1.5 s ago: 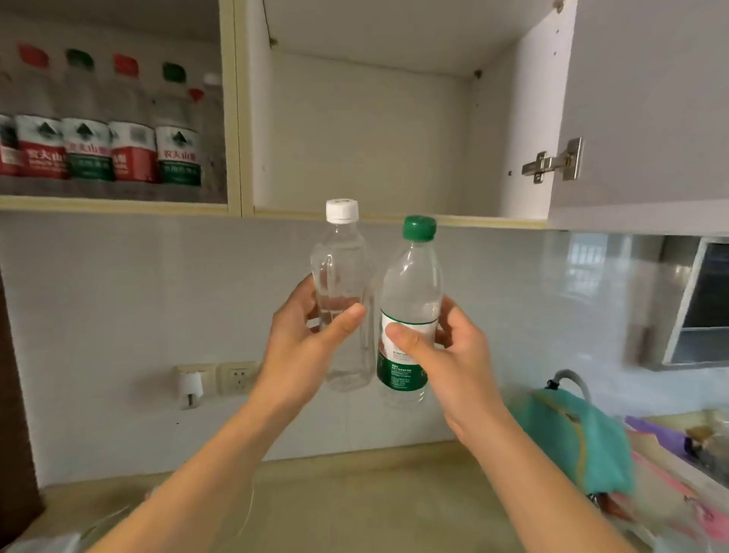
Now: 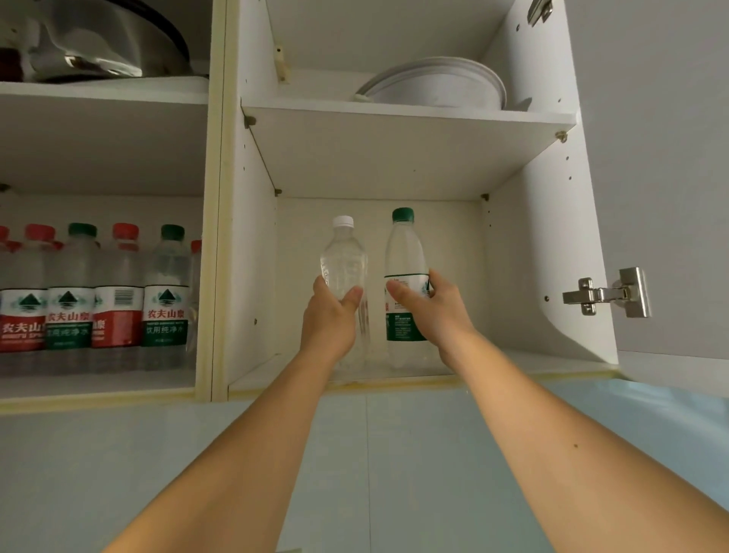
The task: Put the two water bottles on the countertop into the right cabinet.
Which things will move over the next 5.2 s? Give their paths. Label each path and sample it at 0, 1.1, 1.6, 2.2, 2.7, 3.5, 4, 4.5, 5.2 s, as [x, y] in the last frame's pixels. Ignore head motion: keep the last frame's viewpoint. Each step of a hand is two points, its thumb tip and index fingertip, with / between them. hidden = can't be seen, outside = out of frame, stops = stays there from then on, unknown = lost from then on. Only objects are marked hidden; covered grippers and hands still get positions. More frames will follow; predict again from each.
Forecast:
green-capped, green-label water bottle: hidden outside outside hidden outside outside outside outside [363, 498]
green-capped, green-label water bottle: hidden hidden outside outside outside outside outside outside [566, 497]
left hand: [355, 282]/[332, 276] [354, 486]/[342, 469] outside outside outside outside outside outside [413, 477]/[377, 412]
right hand: [390, 282]/[398, 278] [416, 551]/[413, 529] outside outside outside outside outside outside [491, 468]/[501, 410]

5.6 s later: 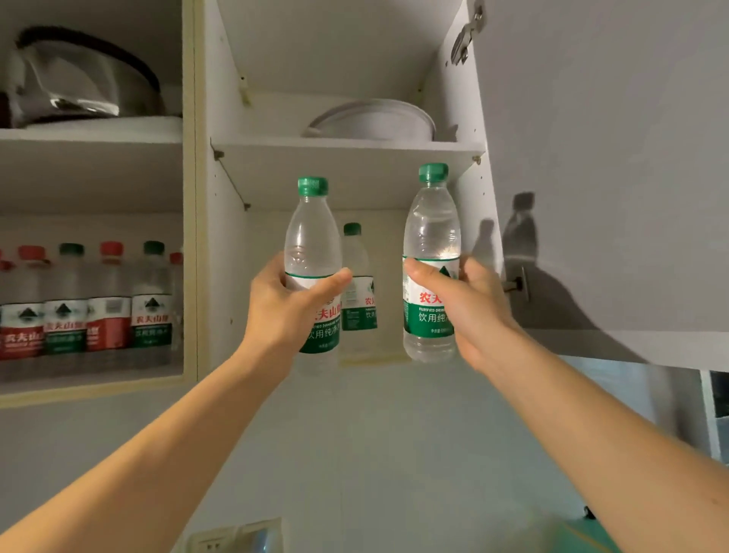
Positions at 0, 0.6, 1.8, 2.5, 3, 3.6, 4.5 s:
green-capped, green-label water bottle: [313, 277] [351, 284] [388, 285] stops
green-capped, green-label water bottle: [432, 265] [434, 280] [441, 277] [427, 279] stops
left hand: [347, 274]/[323, 259] [363, 279]/[327, 259] [379, 292]/[360, 272] [321, 424]/[324, 420] outside outside outside
right hand: [405, 265]/[418, 257] [417, 288]/[427, 278] [430, 295]/[449, 266] [372, 455]/[362, 440] outside outside outside

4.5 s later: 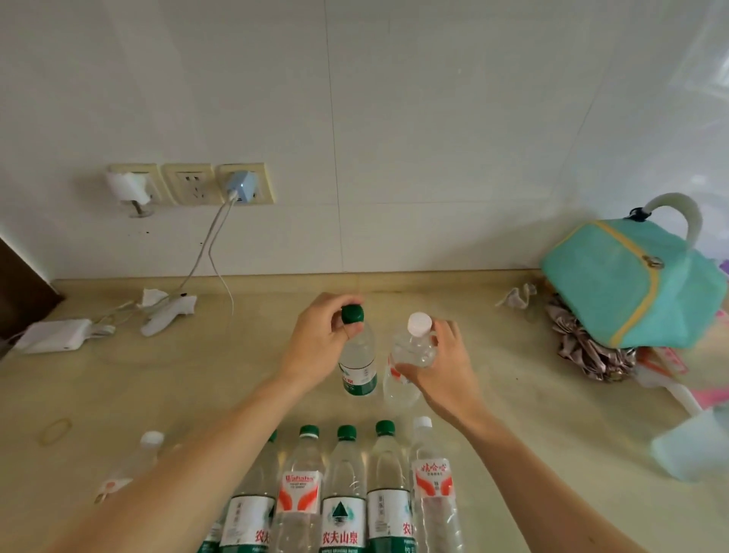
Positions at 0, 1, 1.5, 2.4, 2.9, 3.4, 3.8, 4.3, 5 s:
green-capped, green-label water bottle: [357, 353] [354, 361] [347, 316] hidden hidden outside outside outside outside
white-capped, red-label water bottle: [408, 363] [408, 360] [407, 325] hidden hidden hidden hidden hidden hidden
left hand: [360, 325]/[365, 301] [371, 387]/[345, 351] [366, 346]/[343, 311] unknown
right hand: [393, 368]/[415, 324] [392, 397]/[405, 353] [388, 359]/[406, 323] unknown

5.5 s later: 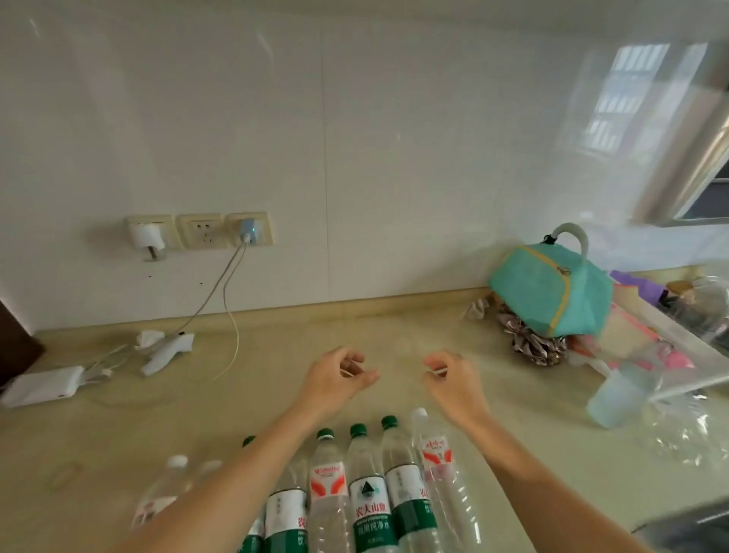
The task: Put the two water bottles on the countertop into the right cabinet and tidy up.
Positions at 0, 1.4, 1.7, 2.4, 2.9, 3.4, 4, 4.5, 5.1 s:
green-capped, green-label water bottle: [407, 485] [407, 375] [406, 369] [399, 375] [389, 369] [380, 208] hidden outside outside
white-capped, red-label water bottle: [444, 477] [447, 371] [446, 368] [441, 373] [436, 376] [463, 229] hidden outside outside
left hand: [378, 370]/[364, 361] [413, 377]/[394, 329] [408, 380]/[399, 339] [413, 399]/[386, 360] [407, 392]/[384, 371] [386, 253]/[363, 218] outside outside outside
right hand: [427, 376]/[422, 363] [430, 383]/[443, 348] [426, 385]/[437, 350] [427, 405]/[434, 359] [425, 414]/[427, 383] [425, 274]/[438, 247] outside outside outside

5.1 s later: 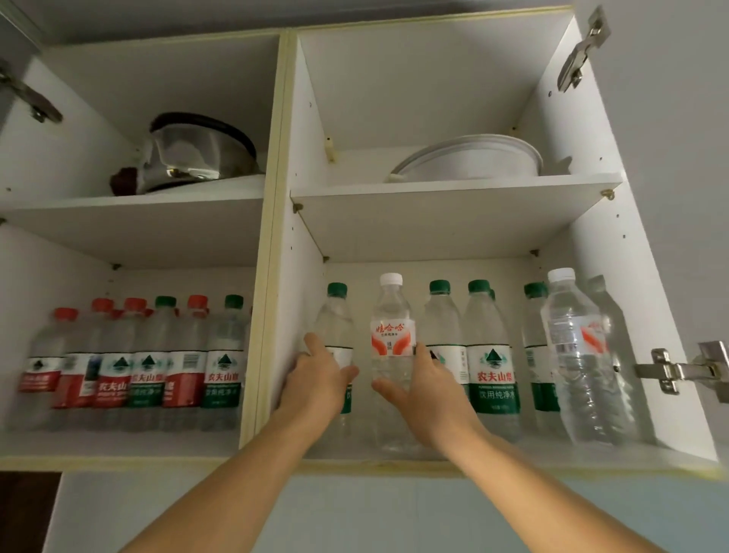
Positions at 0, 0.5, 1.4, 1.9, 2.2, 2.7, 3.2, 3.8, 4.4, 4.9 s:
green-capped, green-label water bottle: [334, 353] [318, 358] [330, 356] [330, 363] [325, 362] [319, 358] [347, 362] [349, 357] [362, 349] [362, 349]
white-capped, red-label water bottle: [393, 358] [371, 359] [363, 359] [363, 362] [364, 360] [364, 357] [364, 359] [365, 356] [366, 322] [366, 322]
left hand: [354, 364]/[318, 340] [319, 394]/[337, 300] [348, 397]/[343, 323] [331, 393]/[339, 328] [324, 385]/[334, 327] [318, 385]/[334, 334] [337, 398]/[337, 340] [335, 375]/[338, 333] [415, 336]/[397, 319] [467, 376]/[433, 341]
right hand: [373, 377]/[399, 349] [352, 397]/[382, 345] [351, 399]/[373, 362] [365, 409]/[370, 333] [370, 405]/[372, 338] [368, 397]/[366, 333] [372, 404]/[362, 353] [370, 388]/[364, 349] [459, 360]/[462, 309] [474, 391]/[506, 349]

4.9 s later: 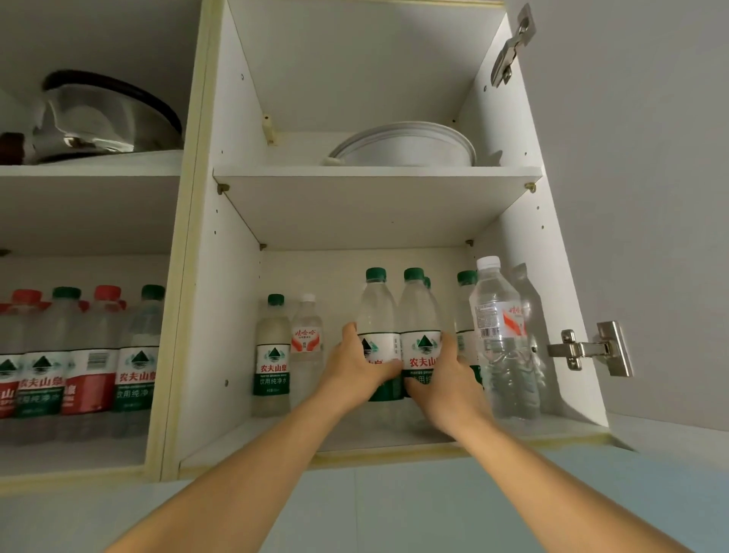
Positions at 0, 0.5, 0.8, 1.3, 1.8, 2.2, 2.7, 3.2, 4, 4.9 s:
clear unlabeled bottle with white cap: [367, 334] [367, 334] [367, 334] [367, 334] [358, 351] [339, 352] [338, 354] [333, 357] stops
green-capped, green-label water bottle: hidden [427, 342] [427, 342] [427, 342] [427, 342] [427, 342] [427, 342] [427, 342] [408, 349] [367, 351]
green-capped, green-label water bottle: [420, 345] [363, 351] [309, 352] stops
green-capped, green-label water bottle: [379, 344] [296, 351] [267, 350] [260, 348] stops
left hand: [402, 363]/[370, 330] [319, 364]/[278, 311] [284, 365]/[238, 310] [310, 399]/[283, 335] [312, 406]/[286, 337] [311, 406]/[289, 341] [314, 405]/[291, 338] [310, 402]/[284, 338] stops
right hand: [409, 377]/[439, 335] [349, 391]/[369, 346] [304, 397]/[309, 358] [369, 361]/[389, 333] [361, 386]/[373, 354] [338, 384]/[355, 356] [333, 382]/[352, 353] [364, 338]/[363, 311] [397, 361]/[418, 335] [359, 365]/[378, 344]

